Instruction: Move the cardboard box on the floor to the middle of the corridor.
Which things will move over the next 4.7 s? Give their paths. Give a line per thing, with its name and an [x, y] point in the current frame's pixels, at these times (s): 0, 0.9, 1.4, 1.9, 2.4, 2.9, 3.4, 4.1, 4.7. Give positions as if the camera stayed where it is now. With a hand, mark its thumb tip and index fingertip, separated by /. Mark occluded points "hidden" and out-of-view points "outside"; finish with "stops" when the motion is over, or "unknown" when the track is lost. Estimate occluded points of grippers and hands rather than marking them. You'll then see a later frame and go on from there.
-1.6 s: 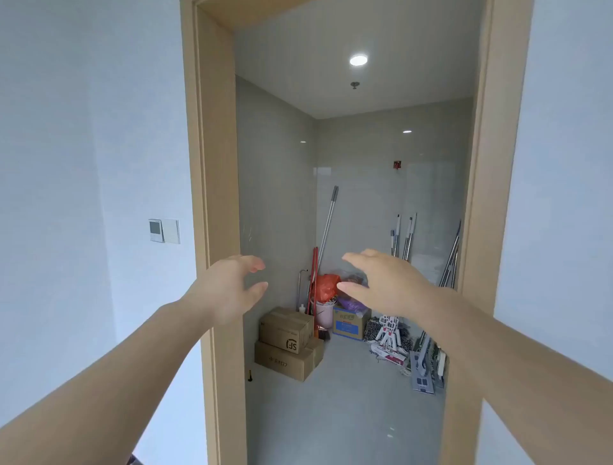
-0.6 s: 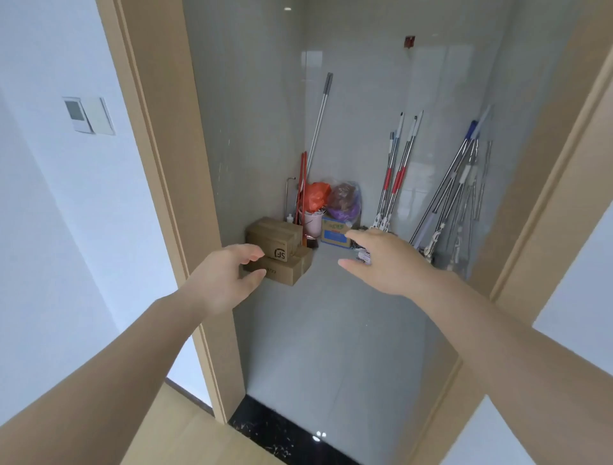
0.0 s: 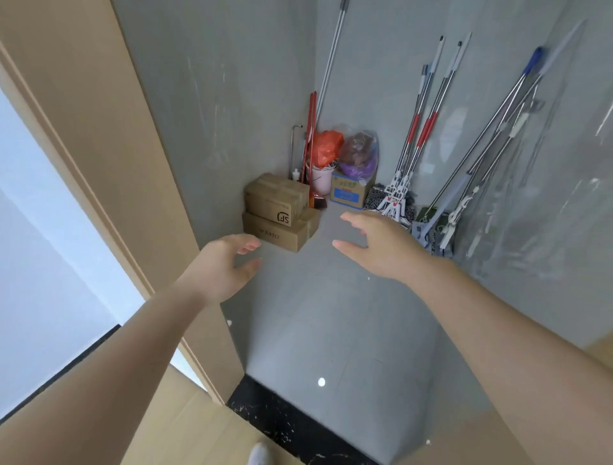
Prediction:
taped brown SF cardboard box: [276, 198] [276, 198] [276, 198] [276, 198] [276, 198] [276, 198] [276, 198] [280, 207] [293, 216]
left hand: [257, 259]/[259, 243] [313, 193]/[315, 190] [326, 171]/[326, 170] [326, 138]/[327, 138] [338, 127]/[337, 128] [312, 130]/[310, 131] [292, 145]/[289, 146] [279, 187]/[272, 189] [293, 194]/[286, 200]
right hand: [334, 240]/[341, 210] [361, 197]/[366, 190] [360, 157]/[361, 154] [366, 147]/[367, 147] [359, 123]/[357, 123] [324, 117]/[319, 118] [294, 137]/[288, 138] [263, 185]/[255, 183] [275, 189]/[266, 185]

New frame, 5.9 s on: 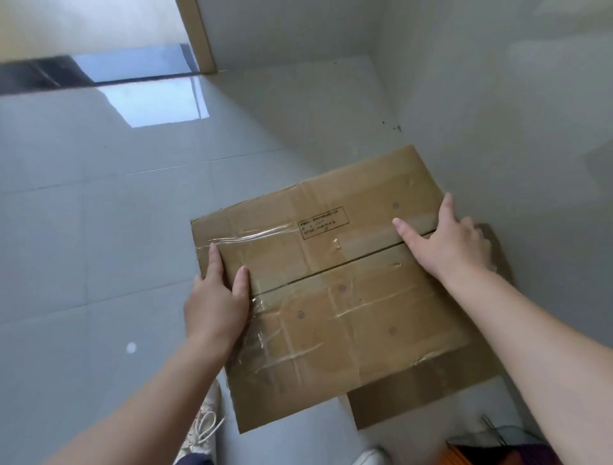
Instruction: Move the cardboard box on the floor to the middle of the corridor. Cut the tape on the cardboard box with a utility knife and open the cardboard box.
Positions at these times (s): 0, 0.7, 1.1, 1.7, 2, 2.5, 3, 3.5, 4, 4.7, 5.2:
taped brown SF cardboard box: [337, 273] [55, 199] [62, 234] [73, 257] [80, 244] stops
yellow and black utility knife: [410, 205] [410, 205] [410, 205] [410, 205] [410, 205] [410, 205] [410, 205] [400, 202] [295, 139] [174, 129] [138, 143]
left hand: [241, 263]/[210, 237] outside outside [29, 230]/outside [130, 194]/[125, 183] [280, 176]/[276, 166] [340, 177]/[337, 169] [341, 177]/[338, 171] [262, 146]/[260, 135] [151, 139]/[143, 127] [125, 134]/[139, 126]
right hand: [399, 217]/[454, 188] [125, 144]/[171, 105] [106, 190]/[136, 156] [117, 209]/[136, 179] [172, 193]/[194, 184] [329, 169]/[346, 171] [404, 202]/[407, 201] [405, 204]/[407, 200] [294, 138]/[294, 125] [183, 133]/[175, 129] [160, 158]/[147, 159]

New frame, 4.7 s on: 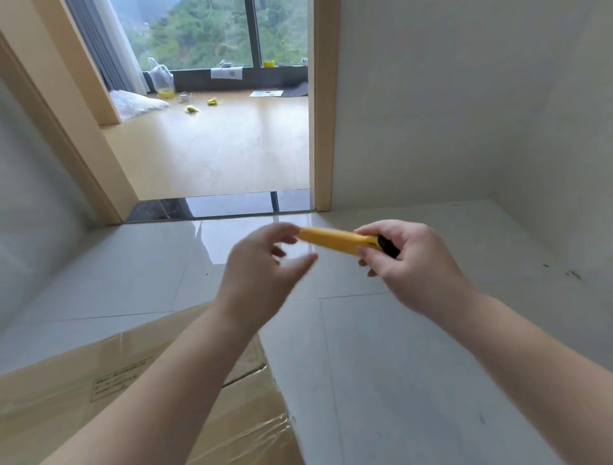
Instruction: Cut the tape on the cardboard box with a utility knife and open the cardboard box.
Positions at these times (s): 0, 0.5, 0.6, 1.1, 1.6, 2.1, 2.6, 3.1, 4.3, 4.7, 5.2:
yellow and black utility knife: [347, 242] [310, 252] [311, 255] [324, 281] [310, 351] [294, 348] [307, 363] [296, 344] [319, 384] [320, 389] [348, 444]
left hand: [313, 253]/[301, 235] [296, 237]/[314, 228] [296, 239]/[316, 230] [327, 265]/[341, 265] [197, 356]/[184, 329] [223, 336]/[209, 308] [217, 338]/[203, 309] [226, 346]/[214, 316] stops
right hand: [360, 248]/[350, 241] [345, 282]/[319, 281] [343, 284]/[318, 288] [330, 290]/[312, 309] [308, 349]/[299, 347] [290, 345]/[280, 340] [296, 356]/[287, 356] [280, 336]/[284, 340] [306, 380]/[301, 374] [306, 384]/[302, 384] [333, 442]/[331, 454]

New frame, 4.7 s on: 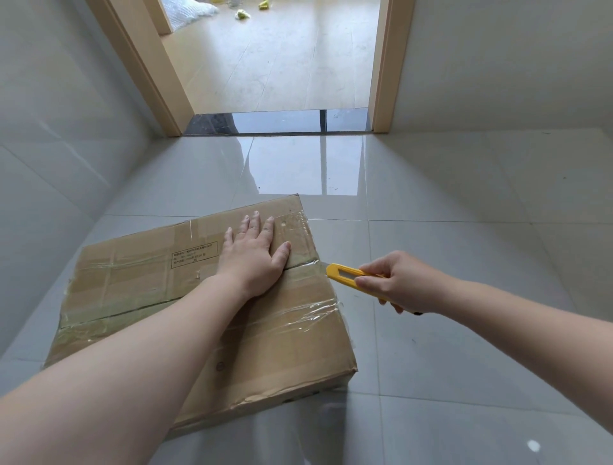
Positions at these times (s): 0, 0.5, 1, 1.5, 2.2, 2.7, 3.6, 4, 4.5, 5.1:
taped brown SF cardboard box: [201, 302] [201, 302] [201, 302] [201, 302] [212, 305] [233, 298] [266, 272] [268, 254] [274, 247] [303, 217]
yellow and black utility knife: [368, 286] [392, 329] [402, 347] [446, 309] [317, 340] [361, 266] [354, 302] [343, 243] [369, 304] [434, 282]
left hand: [285, 242]/[269, 212] [286, 241]/[269, 213] [287, 239]/[270, 212] [274, 233]/[257, 209] [218, 224]/[204, 212] [211, 223]/[180, 215] [225, 223]/[199, 206] [219, 220]/[186, 209] [227, 217]/[186, 210] [328, 272]/[306, 273]
right hand: [356, 278]/[351, 280] [378, 326]/[375, 335] [387, 343]/[381, 348] [425, 309]/[435, 311] [325, 372]/[318, 332] [349, 278]/[370, 271] [317, 299]/[346, 303] [316, 249]/[338, 246] [366, 319]/[383, 307] [423, 264]/[423, 266]

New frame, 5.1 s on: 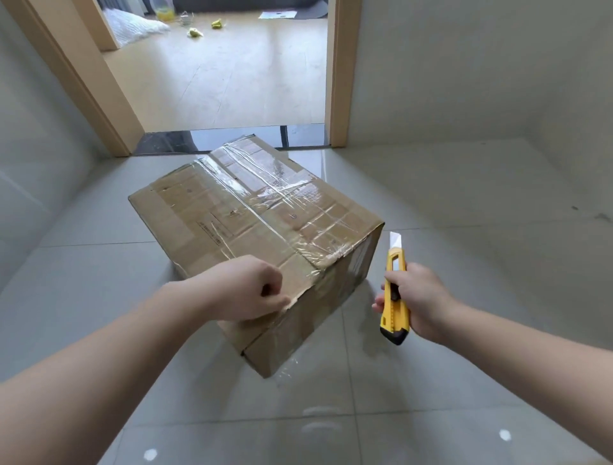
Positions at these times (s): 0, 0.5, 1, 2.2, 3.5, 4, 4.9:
taped brown SF cardboard box: [261, 238] [260, 239] [260, 239] [260, 239] [260, 239] [254, 232] [276, 267]
yellow and black utility knife: [396, 292] [385, 291] [373, 307] [340, 345] [374, 285] [359, 213] [400, 268]
left hand: [290, 294]/[266, 297] [292, 303]/[274, 303] [290, 302]/[273, 306] [288, 301]/[273, 306] [293, 294]/[271, 299] [210, 214]/[182, 198] [206, 223]/[159, 209]
right hand: [384, 276]/[385, 278] [373, 270]/[366, 276] [356, 283]/[348, 288] [320, 321]/[315, 331] [359, 268]/[352, 272] [351, 210]/[359, 221] [387, 271]/[396, 278]

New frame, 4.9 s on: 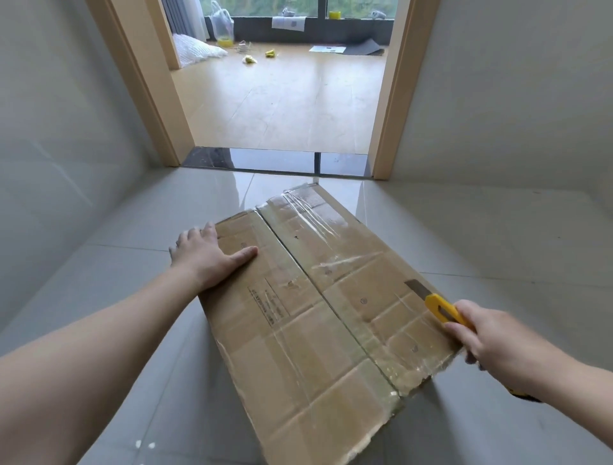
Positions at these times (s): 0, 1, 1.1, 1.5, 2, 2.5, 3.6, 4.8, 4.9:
taped brown SF cardboard box: [321, 302] [330, 334] stops
yellow and black utility knife: [462, 326] [292, 264] [292, 265] [282, 259] [285, 263] [281, 258] [291, 269] [313, 300] [316, 302]
left hand: [255, 246]/[209, 225] [251, 240]/[245, 240] [250, 239]/[245, 240] [248, 240]/[245, 242] [248, 238]/[245, 241] [248, 239]/[245, 241] [248, 238]/[246, 240] [268, 263]/[283, 270] [268, 264]/[282, 274]
right hand: [445, 327]/[455, 337] [297, 273]/[290, 259] [296, 274]/[290, 260] [286, 266]/[281, 262] [295, 271]/[289, 271] [286, 264]/[277, 236] [299, 279]/[290, 259] [321, 312]/[309, 267] [325, 315]/[312, 271]

